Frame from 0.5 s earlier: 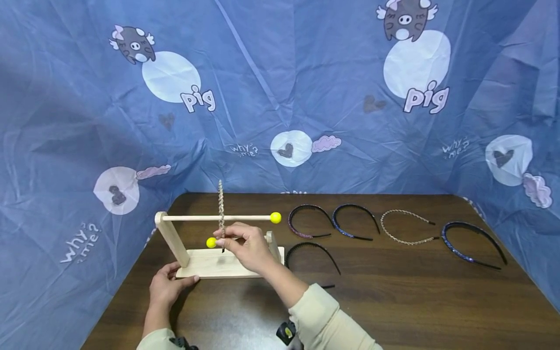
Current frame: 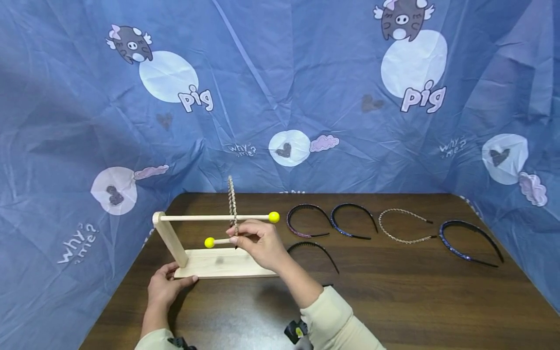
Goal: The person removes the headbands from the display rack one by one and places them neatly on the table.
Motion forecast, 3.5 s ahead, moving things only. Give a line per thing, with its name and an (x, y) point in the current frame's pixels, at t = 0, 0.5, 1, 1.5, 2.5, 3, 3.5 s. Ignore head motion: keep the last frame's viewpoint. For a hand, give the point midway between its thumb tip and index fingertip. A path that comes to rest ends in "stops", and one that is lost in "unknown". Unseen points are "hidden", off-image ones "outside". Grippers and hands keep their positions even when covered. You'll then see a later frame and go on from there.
beige twisted headband: (233, 207) (256, 200) (286, 198) (316, 204) (364, 244) (364, 249) hidden
right hand: (231, 235) (248, 230) (274, 227) (301, 230) (347, 261) (353, 269) unknown

